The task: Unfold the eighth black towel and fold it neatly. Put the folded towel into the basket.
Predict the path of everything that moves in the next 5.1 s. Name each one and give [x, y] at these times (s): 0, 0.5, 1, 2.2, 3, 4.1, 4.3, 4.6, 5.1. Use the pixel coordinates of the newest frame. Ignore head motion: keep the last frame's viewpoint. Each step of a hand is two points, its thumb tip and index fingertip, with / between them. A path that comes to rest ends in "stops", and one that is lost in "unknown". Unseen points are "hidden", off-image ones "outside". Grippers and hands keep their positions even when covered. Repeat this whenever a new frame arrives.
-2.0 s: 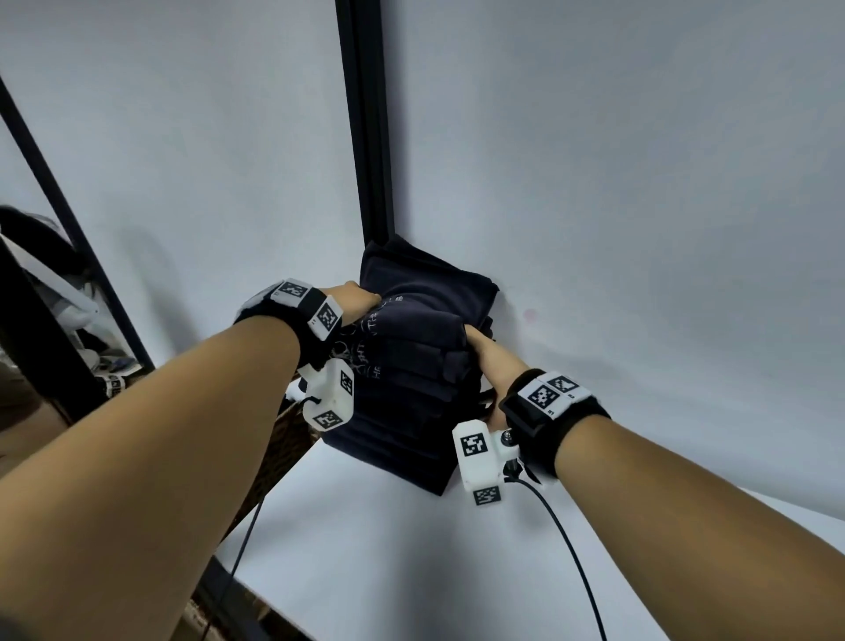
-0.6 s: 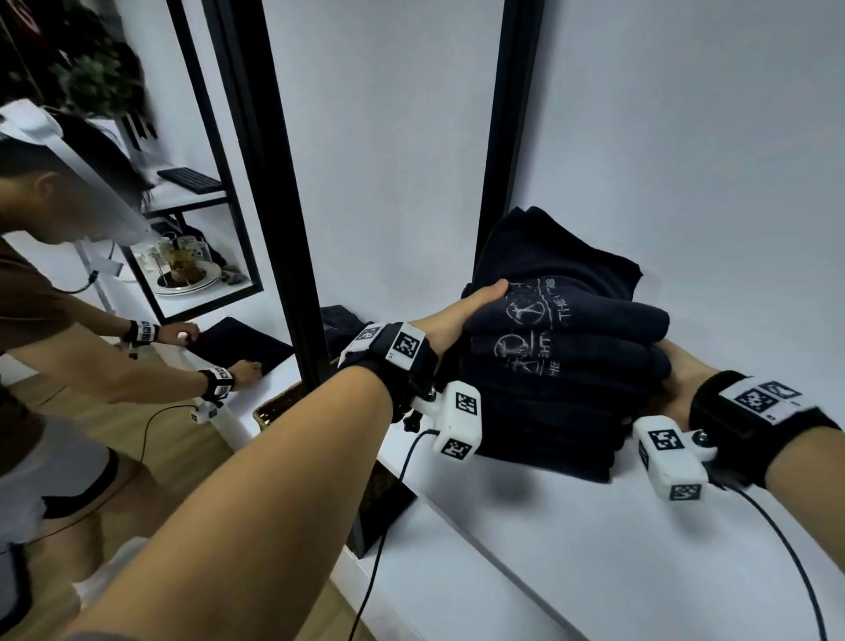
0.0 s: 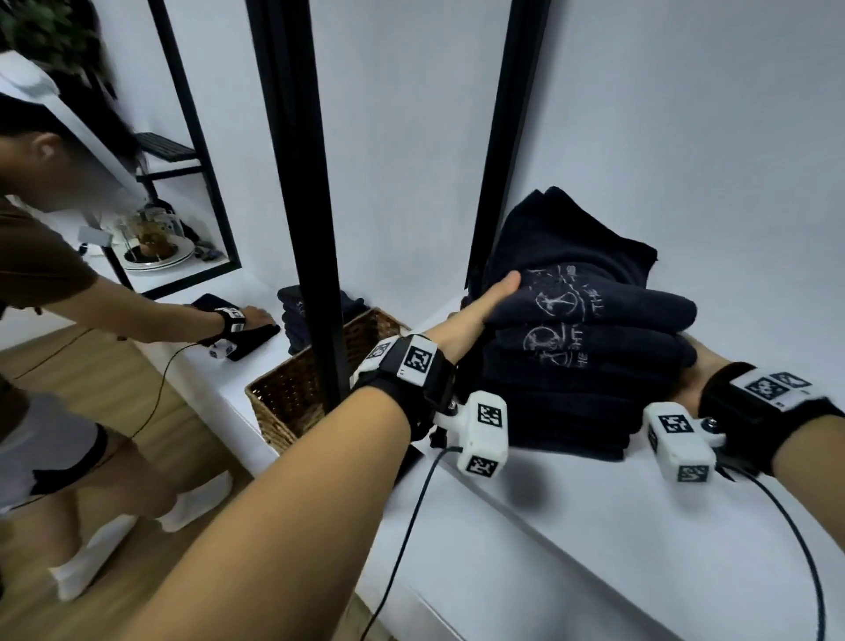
stack of folded black towels: [571, 323] [578, 333] [570, 327] [560, 345] stops

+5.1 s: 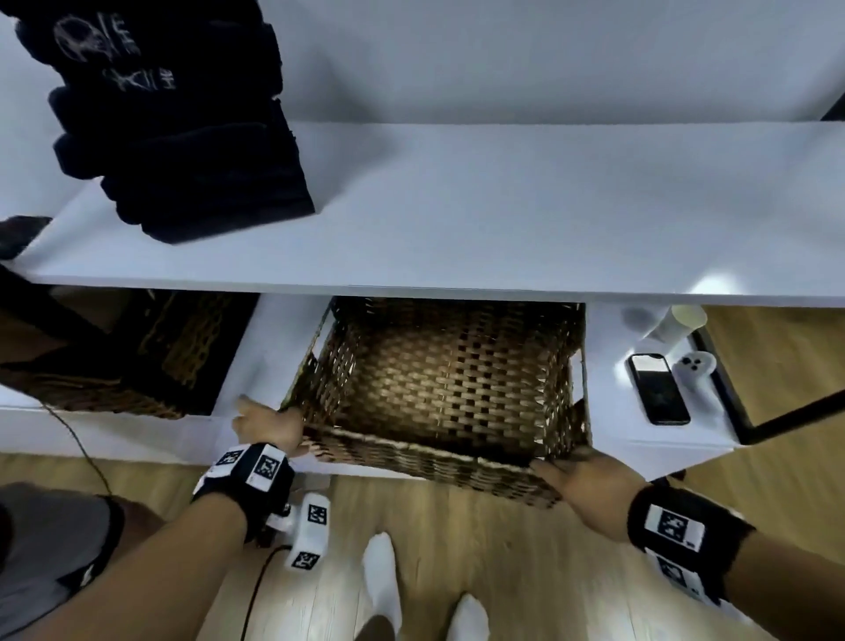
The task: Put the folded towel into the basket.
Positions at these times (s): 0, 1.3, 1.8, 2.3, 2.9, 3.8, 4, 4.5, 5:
stack of folded black towels: [178, 106] [178, 106] [165, 78] [96, 159] [257, 387] [408, 365] [453, 350] [490, 349] [495, 357]
right hand: [581, 484]/[533, 451] outside [199, 24]/[219, 50] [179, 89]/[165, 158] [343, 414]/[352, 381] [468, 341]/[452, 362] [507, 314]/[502, 334] [527, 308]/[551, 297] [522, 358]/[504, 306]

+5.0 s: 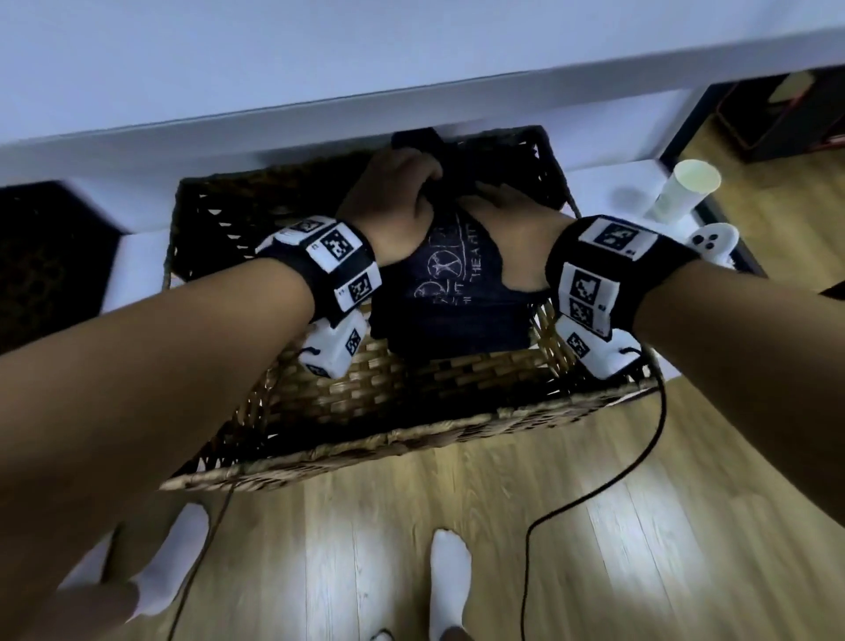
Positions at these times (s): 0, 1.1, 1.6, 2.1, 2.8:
stack of folded black towels: [456, 271] [360, 337] stops
brown wicker basket: [403, 324] [403, 324] [386, 346] [385, 318] [397, 272]
left hand: [416, 207]/[422, 190] [363, 326]/[347, 266] [247, 486]/[267, 444] [243, 408]/[259, 414] [258, 319]/[269, 330]
right hand: [496, 273]/[457, 200] [543, 275]/[562, 214] [523, 410]/[519, 388] [521, 368]/[522, 369] [497, 283]/[508, 289]

